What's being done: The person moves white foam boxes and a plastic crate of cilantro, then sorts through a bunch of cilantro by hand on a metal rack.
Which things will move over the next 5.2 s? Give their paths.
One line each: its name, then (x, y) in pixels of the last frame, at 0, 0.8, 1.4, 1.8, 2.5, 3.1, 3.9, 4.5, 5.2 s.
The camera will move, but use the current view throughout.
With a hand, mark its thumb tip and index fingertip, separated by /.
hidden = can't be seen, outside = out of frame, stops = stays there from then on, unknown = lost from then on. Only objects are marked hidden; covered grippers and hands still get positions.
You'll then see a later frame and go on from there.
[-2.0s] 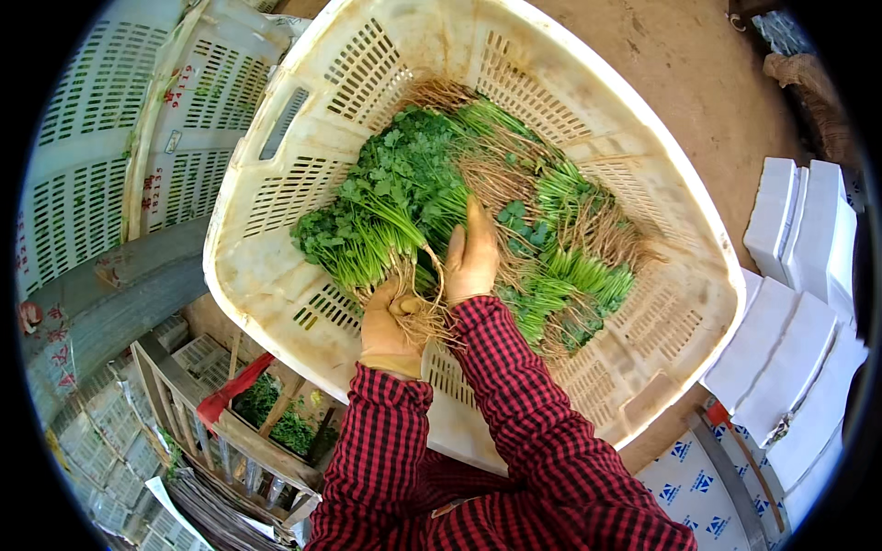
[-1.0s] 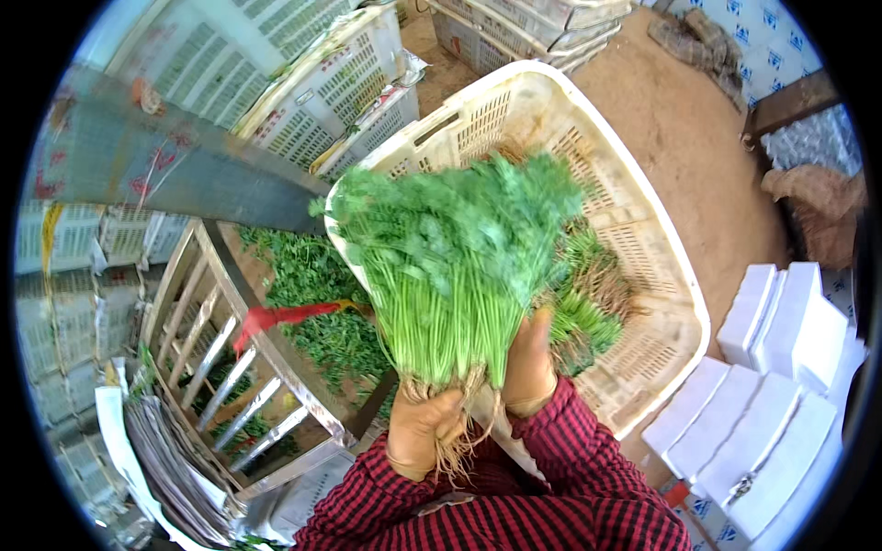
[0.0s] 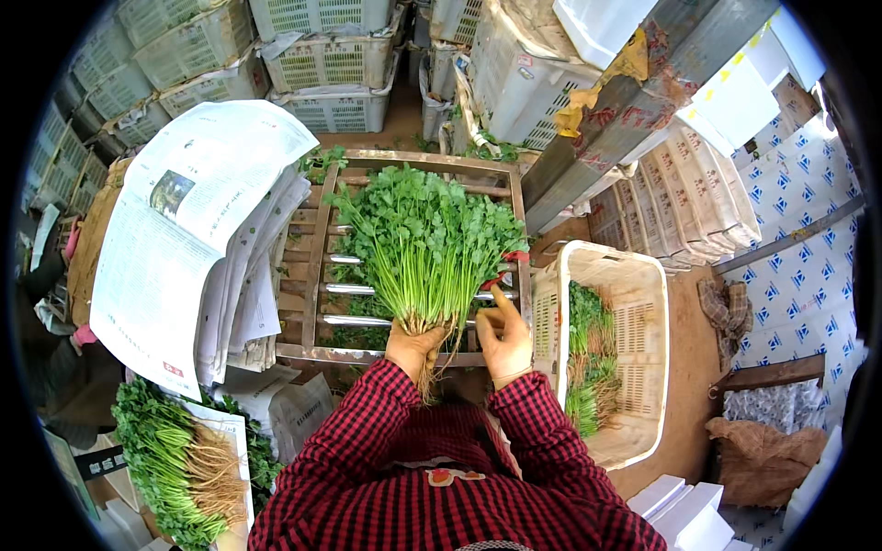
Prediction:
left hand: (443, 329)/(434, 316) (434, 334)/(415, 316) (439, 332)/(417, 315) (440, 328)/(416, 313) (441, 326)/(417, 312) (442, 324)/(416, 303) (433, 325)/(410, 308) stops
right hand: (473, 320)/(493, 288) (464, 312)/(463, 276) (506, 259)/(507, 242) (439, 314)/(439, 315) (446, 334)/(450, 334) (431, 309)/(431, 271) (500, 273)/(499, 281) (431, 310)/(439, 304) (427, 303)/(438, 288)

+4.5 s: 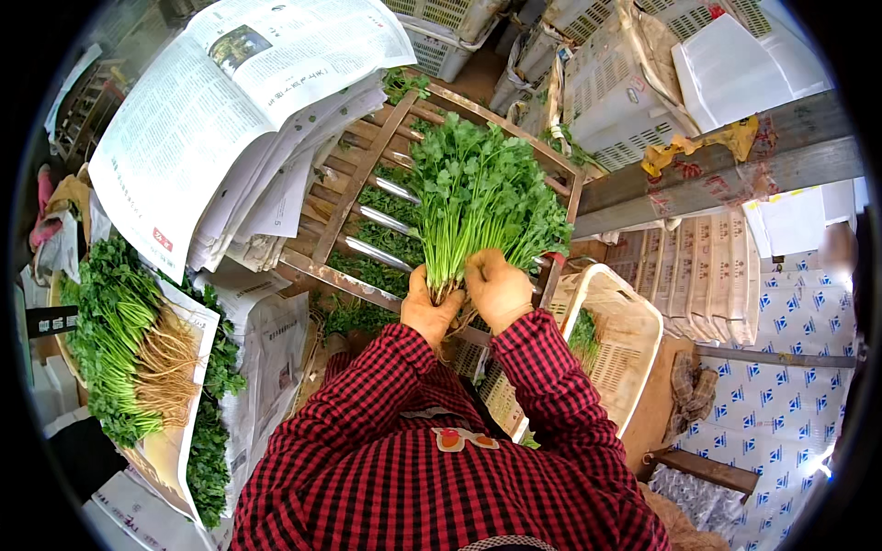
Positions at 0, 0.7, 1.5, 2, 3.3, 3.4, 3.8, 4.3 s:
left hand: (459, 290)/(437, 267) (466, 297)/(437, 266) (467, 299)/(438, 266) (445, 290)/(436, 263) (461, 294)/(440, 264) (453, 289)/(436, 268) (462, 286)/(457, 268) (445, 268)/(453, 272)
right hand: (463, 274)/(471, 271) (461, 266)/(474, 255) (462, 295)/(463, 301) (438, 297)/(442, 286) (591, 218)/(579, 204) (543, 256)/(530, 260) (474, 288)/(475, 278) (464, 293)/(456, 291)

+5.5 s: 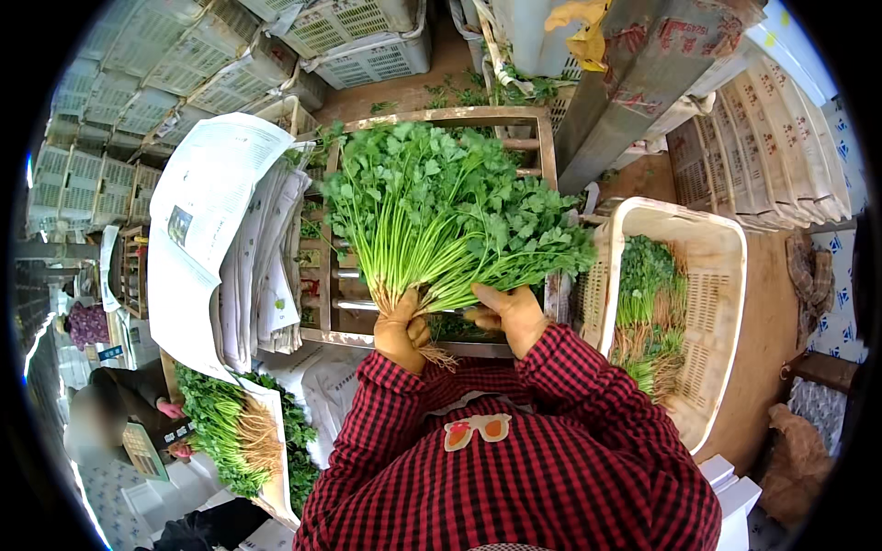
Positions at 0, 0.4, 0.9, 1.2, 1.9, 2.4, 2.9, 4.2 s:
bunch of cilantro with roots: (438, 227) (434, 225) (431, 228) (427, 229) (414, 237) (431, 235) stops
left hand: (409, 291)/(411, 289) (412, 295)/(417, 292) (417, 295)/(418, 294) (419, 298)/(421, 295) (414, 305)/(417, 305) (429, 313)/(425, 309) (441, 320)/(433, 308) (441, 321)/(433, 304)
right hand: (479, 284)/(475, 297) (458, 299)/(456, 284) (482, 293)/(483, 292) (522, 257)/(521, 252) (490, 193)/(482, 146) (456, 290)/(465, 272) (451, 313)/(463, 286) (496, 289)/(489, 287)

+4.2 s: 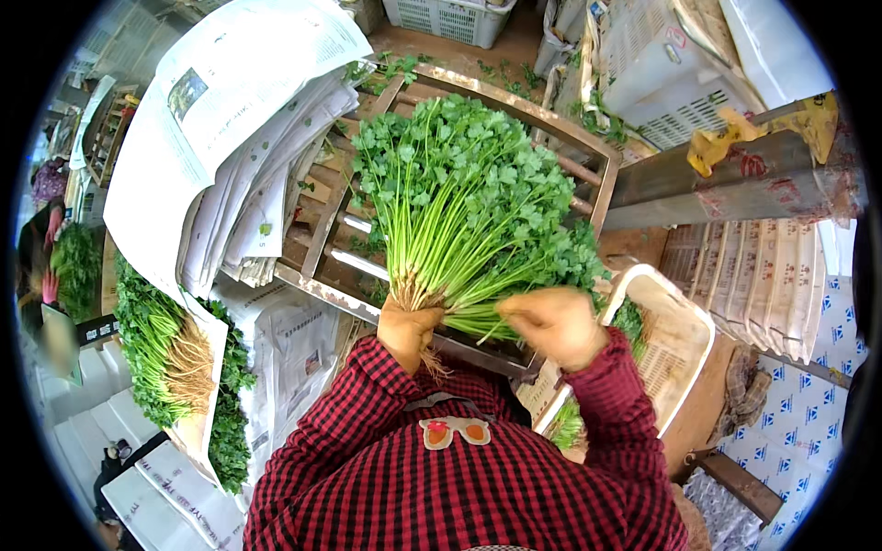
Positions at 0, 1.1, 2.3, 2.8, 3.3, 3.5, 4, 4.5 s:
bunch of cilantro with roots: (466, 220) (465, 215) (453, 205) (455, 198) (451, 208) stops
left hand: (440, 311)/(437, 290) (438, 294)/(435, 289) (395, 275)/(414, 282) (405, 274)/(416, 270) (429, 286)/(424, 271) (435, 289)/(422, 270) (401, 279)/(418, 274) (444, 293)/(424, 270)
right hand: (520, 306)/(513, 300) (477, 253)/(523, 212) (449, 258)/(444, 229) (431, 247)/(426, 206) (462, 259)/(457, 220) (414, 256)/(397, 224) (447, 267)/(443, 241) (441, 255)/(450, 217)

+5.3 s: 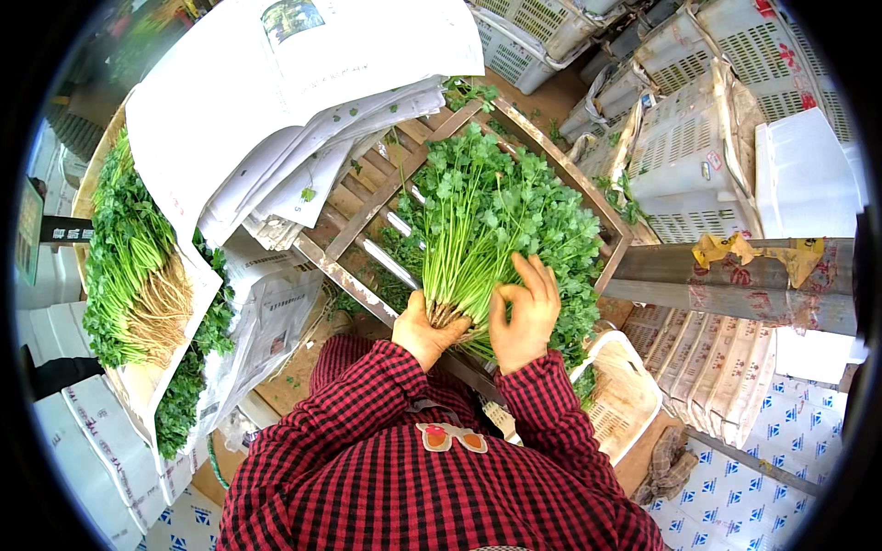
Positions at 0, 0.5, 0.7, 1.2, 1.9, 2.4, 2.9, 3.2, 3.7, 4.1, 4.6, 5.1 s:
bunch of cilantro with roots: (496, 241) (497, 245) (502, 250) (501, 245) (490, 249) (499, 235) (497, 242) (510, 247) (507, 245) (506, 246) (495, 253) (508, 256)
left hand: (466, 320)/(442, 300) (467, 321)/(441, 299) (468, 321)/(442, 300) (468, 324)/(443, 299) (462, 324)/(442, 300) (456, 314)/(449, 295) (458, 315)/(438, 285) (457, 318)/(439, 289) (446, 302)/(433, 300) (448, 307)/(432, 299) (453, 313)/(439, 299) (454, 326)/(441, 305)
right hand: (499, 294)/(504, 296) (494, 295)/(501, 290) (486, 355)/(491, 359) (488, 307)/(493, 301) (514, 189)/(521, 188) (467, 358)/(453, 293) (455, 319)/(450, 293) (458, 326)/(460, 300) (440, 314)/(454, 266) (452, 266)/(463, 250) (508, 152)/(510, 154) (629, 76)/(631, 79)

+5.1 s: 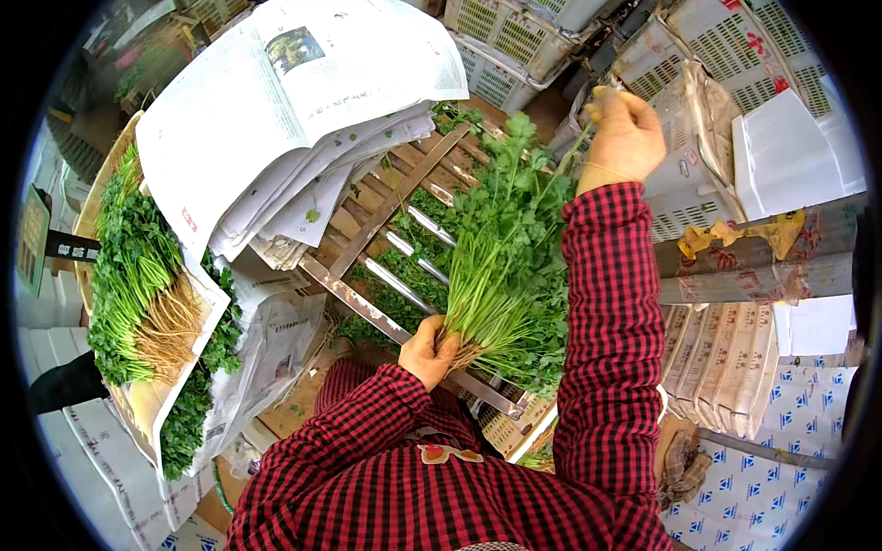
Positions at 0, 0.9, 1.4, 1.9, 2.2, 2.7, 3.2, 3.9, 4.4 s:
bunch of cilantro with roots: (507, 269) (503, 259) (504, 258) (502, 259) (502, 256) (491, 260) (507, 269) (551, 245) (518, 278)
left hand: (458, 338)/(445, 319) (460, 338)/(446, 315) (461, 340)/(448, 311) (459, 336)/(447, 311) (461, 336)/(447, 308) (442, 324)/(443, 311) (434, 305)/(445, 307) (331, 342)/(334, 318) (426, 381)/(438, 358)
right hand: (606, 88)/(608, 91) (485, 302)/(477, 298) (484, 312)/(473, 301) (461, 280)/(452, 276) (473, 299)/(471, 299) (490, 332)/(487, 286) (438, 340)/(423, 297) (585, 262)/(591, 238) (628, 276)/(612, 247)

